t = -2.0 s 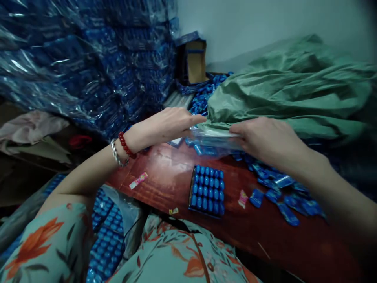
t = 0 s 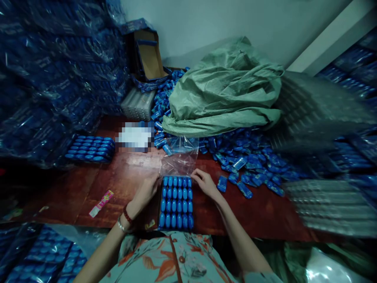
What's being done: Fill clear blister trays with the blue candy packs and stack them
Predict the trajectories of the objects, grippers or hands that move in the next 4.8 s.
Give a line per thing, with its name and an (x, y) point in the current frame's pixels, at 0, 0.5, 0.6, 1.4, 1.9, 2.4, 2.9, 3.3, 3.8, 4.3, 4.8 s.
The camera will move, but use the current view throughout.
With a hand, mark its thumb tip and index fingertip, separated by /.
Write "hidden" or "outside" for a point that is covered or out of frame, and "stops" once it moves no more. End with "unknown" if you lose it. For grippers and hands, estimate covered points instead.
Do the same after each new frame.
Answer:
box of blue candy packs: (176, 203) (176, 203) (176, 203) (171, 193) (169, 191) (166, 180) (166, 176) (160, 181) (160, 177) (158, 176) (159, 171)
clear plastic bag: (180, 157) (175, 197) (174, 198) (171, 193) (171, 187) (171, 166) (170, 162) (167, 165) (166, 164) stops
left hand: (160, 181)/(163, 184) (144, 243)/(153, 239) (142, 243)/(151, 236) (147, 217)/(153, 217) (148, 210)/(152, 213) (146, 144)/(155, 143) (144, 122)/(152, 127) (147, 123)/(156, 125) (147, 122)/(157, 127) (149, 128)/(154, 125) (145, 129)/(146, 122)
right hand: (192, 175)/(191, 180) (201, 246)/(192, 242) (199, 244)/(193, 239) (195, 212)/(190, 216) (187, 205)/(189, 213) (205, 146)/(198, 147) (212, 120)/(211, 122) (152, 129)/(143, 119) (162, 111)/(159, 113) (152, 118)/(159, 127) (153, 117)/(159, 125)

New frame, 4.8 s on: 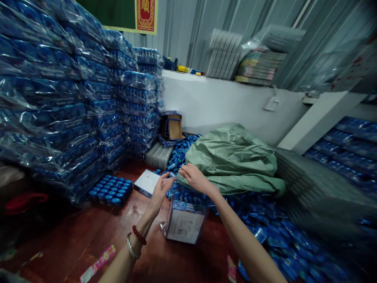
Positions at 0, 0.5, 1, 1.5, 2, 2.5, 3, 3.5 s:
box of blue candy packs: (186, 221) (186, 220) (188, 220) (185, 218) (185, 226) (186, 229) (180, 227) (174, 236)
clear plastic bag: (186, 214) (186, 213) (188, 214) (184, 213) (188, 218) (189, 224) (181, 223) (176, 232)
left hand: (173, 180)/(172, 173) (174, 179)/(178, 179) (175, 183)/(177, 184) (168, 177)/(171, 182) (172, 224)/(182, 226) (165, 240)/(173, 246) (161, 207)/(162, 208) (166, 198)/(170, 194)
right hand: (179, 171)/(182, 178) (180, 172)/(179, 172) (191, 166)/(189, 169) (243, 235)/(233, 219) (197, 224)/(188, 204) (218, 214)/(216, 226) (201, 216)/(198, 224) unknown

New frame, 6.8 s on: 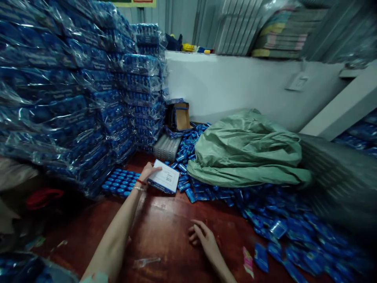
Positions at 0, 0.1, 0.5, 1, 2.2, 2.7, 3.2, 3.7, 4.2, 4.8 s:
shallow blue and white cardboard box: (164, 177) (165, 177) (186, 237) (180, 281) stops
blister tray of blue candy packs: (121, 182) (121, 182) (121, 182) (122, 184) (182, 240) (177, 254) (186, 242) stops
left hand: (163, 166)/(157, 163) (165, 171)/(160, 166) (174, 251)/(175, 227) (120, 185)/(108, 188) (180, 217)/(175, 202) (181, 209)/(181, 207) (178, 231)/(172, 212) (208, 236)/(200, 213) (223, 251)/(222, 228) (223, 252)/(222, 229)
right hand: (195, 225)/(189, 223) (195, 217)/(189, 216) (198, 202)/(197, 201) (130, 167)/(130, 175) (195, 227)/(203, 213) (190, 216)/(189, 213) (189, 236)/(194, 214) outside outside outside

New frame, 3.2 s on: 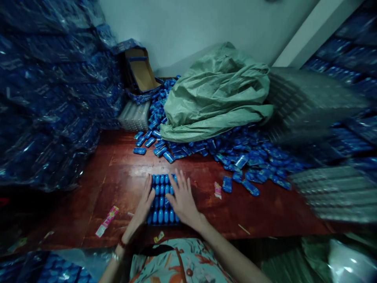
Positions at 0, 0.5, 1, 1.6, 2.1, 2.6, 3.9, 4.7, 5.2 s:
clear plastic bag: hidden hidden hidden hidden hidden outside (182, 157) (181, 157) (181, 162)
left hand: (156, 191)/(150, 177) (181, 186)/(174, 170) (195, 192)/(194, 175) (196, 192)/(194, 177) (193, 192)/(194, 177) (195, 193)/(194, 177) (182, 153)/(174, 146) (165, 169)/(167, 172) (163, 178)/(169, 179)
right hand: (165, 192)/(167, 173) (282, 199)/(277, 195) outside/(376, 213) (351, 212)/(357, 203) outside outside (187, 150)/(195, 150) (196, 164)/(193, 166) (195, 175)/(192, 177)

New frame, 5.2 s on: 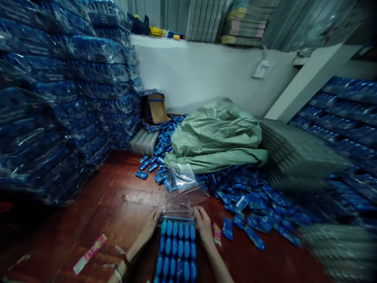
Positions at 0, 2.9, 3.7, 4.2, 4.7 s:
shallow blue and white cardboard box: (158, 253) (173, 233) (183, 213) stops
blister tray of blue candy packs: (177, 252) (178, 213) (183, 194) stops
clear plastic bag: (181, 193) (176, 219) (184, 204) stops
left hand: (161, 209)/(167, 211) (168, 239)/(171, 244) (169, 172)/(167, 173) (167, 164)/(173, 168) (173, 167)/(176, 171)
right hand: (194, 211)/(191, 213) (186, 247)/(184, 250) (212, 175)/(211, 179) (217, 167)/(220, 163) (173, 166)/(173, 168)

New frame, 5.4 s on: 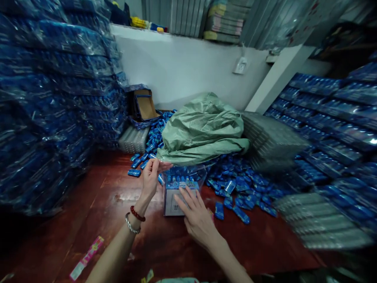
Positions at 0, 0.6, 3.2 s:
shallow blue and white cardboard box: (178, 200) (185, 205) outside
blister tray of blue candy packs: (183, 182) (180, 189) outside
clear plastic bag: (183, 187) (184, 197) outside
left hand: (159, 159)/(162, 164) (171, 214)/(180, 217) outside
right hand: (189, 211)/(175, 198) (214, 192)/(207, 185) (107, 239)/(107, 232)

